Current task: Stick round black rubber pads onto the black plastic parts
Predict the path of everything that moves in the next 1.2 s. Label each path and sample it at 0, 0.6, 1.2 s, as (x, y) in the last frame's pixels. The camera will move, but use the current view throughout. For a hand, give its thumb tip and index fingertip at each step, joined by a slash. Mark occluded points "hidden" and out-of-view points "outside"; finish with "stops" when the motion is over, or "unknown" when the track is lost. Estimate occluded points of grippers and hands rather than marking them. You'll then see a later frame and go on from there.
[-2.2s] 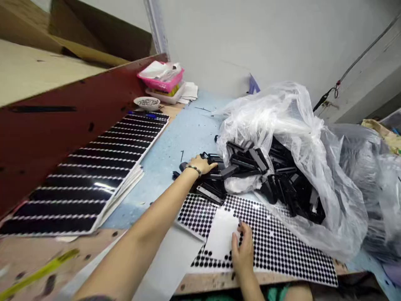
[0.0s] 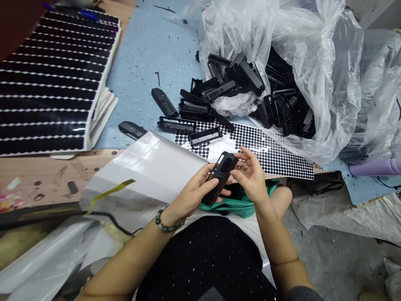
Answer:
black plastic part: (219, 177) (202, 170) (212, 166)
left hand: (223, 178)/(223, 169) (204, 168)/(203, 161) (213, 169)/(213, 156)
right hand: (228, 170)/(237, 147) (232, 165)/(230, 165) (218, 164)/(219, 168)

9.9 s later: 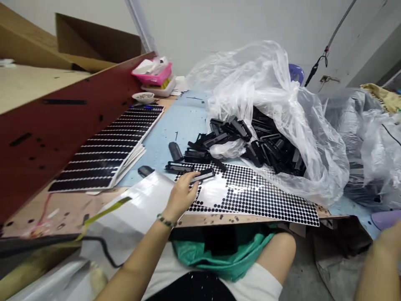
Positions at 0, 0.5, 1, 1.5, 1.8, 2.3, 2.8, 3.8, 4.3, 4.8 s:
black plastic part: (201, 176) (191, 189) (186, 204) (186, 201) (185, 201) (129, 194) (137, 199) (196, 179) stops
white-backed sheet of black oblong pads: (135, 213) (135, 213) (135, 213) (135, 213) (135, 213) (143, 224) (139, 229) outside hidden outside
left hand: (198, 181)/(201, 174) (186, 185)/(190, 186) (183, 198)/(189, 197) (182, 201)/(187, 197) (179, 201)/(186, 198) (124, 191)/(132, 189) (136, 195)/(141, 193) outside unknown
right hand: (396, 211)/outside (228, 187)/(225, 188) (196, 198)/(199, 198) (189, 203)/(189, 206) (191, 201)/(197, 198) (183, 203)/(177, 208) (191, 204)/(189, 198) (44, 243)/(11, 207) outside (102, 278)/(122, 251)

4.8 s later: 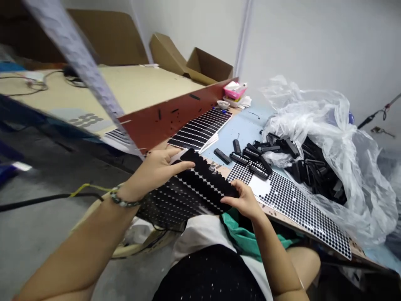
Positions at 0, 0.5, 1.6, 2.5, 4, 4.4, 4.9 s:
black plastic part: (258, 172) (258, 171) (259, 184) (257, 185) (262, 191) (260, 193) (258, 188)
white-backed sheet of black oblong pads: (190, 191) (227, 194) (231, 182) stops
left hand: (196, 163)/(187, 166) (251, 170)/(255, 169) (257, 184)/(257, 186) (262, 194)/(263, 186) (255, 193)/(260, 185) (262, 194)/(260, 191) (259, 197)/(256, 187)
right hand: (218, 198)/(225, 191) (253, 198)/(259, 194) (263, 199)/(263, 201) (276, 190)/(275, 195) (265, 191)/(268, 185) (274, 193)/(279, 182) (260, 194)/(268, 189)

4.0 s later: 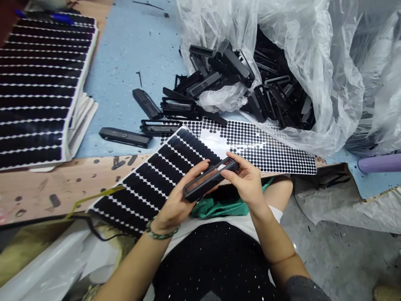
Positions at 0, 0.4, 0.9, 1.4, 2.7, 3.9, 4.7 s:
black plastic part: (211, 179) (212, 175) (205, 170) (211, 173) (211, 217) hidden hidden
black plastic part: (125, 137) (125, 137) (125, 137) (125, 137) (125, 137) (133, 129) (183, 171)
green woven sack: (226, 206) (226, 206) (226, 206) (226, 206) (226, 206) (237, 204) (230, 208)
left hand: (195, 196)/(207, 163) (214, 179)/(215, 167) (212, 182)/(204, 167) (210, 183)/(207, 164) (178, 164)/(207, 156) (124, 143)/(139, 125) (185, 173)/(194, 165)
right hand: (217, 171)/(220, 154) (232, 168)/(233, 150) (212, 177)/(222, 163) (210, 176)/(220, 153) (224, 175)/(215, 177) (237, 222)/(229, 207) (213, 169)/(219, 169)

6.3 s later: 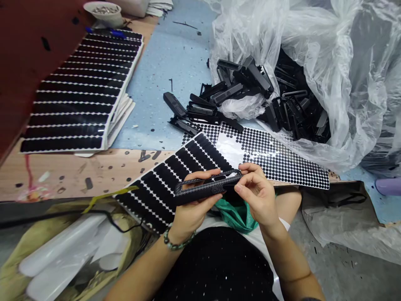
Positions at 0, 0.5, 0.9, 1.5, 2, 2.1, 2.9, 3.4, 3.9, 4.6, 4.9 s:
black plastic part: (208, 186) (210, 185) (224, 197) (227, 179) (223, 178) (224, 179) (220, 185) (217, 180) (223, 173) (244, 200) (251, 200)
left hand: (222, 193)/(210, 177) (223, 189)/(207, 178) (213, 193)/(222, 171) (228, 184)/(226, 170) (227, 181)/(225, 172) (232, 187)/(230, 178) (223, 177)/(222, 174) (217, 176)/(220, 164) (221, 175)/(220, 163) (238, 188)/(237, 178) (223, 150)/(227, 144)
right hand: (233, 183)/(236, 189) (230, 180)/(254, 152) (231, 186)/(229, 168) (233, 176)/(241, 169) (233, 176)/(239, 174) (235, 173)/(240, 171) (249, 163)/(244, 165) (238, 164)/(241, 164) (226, 176)/(226, 180) (239, 190)/(238, 173) (247, 200)/(245, 189)

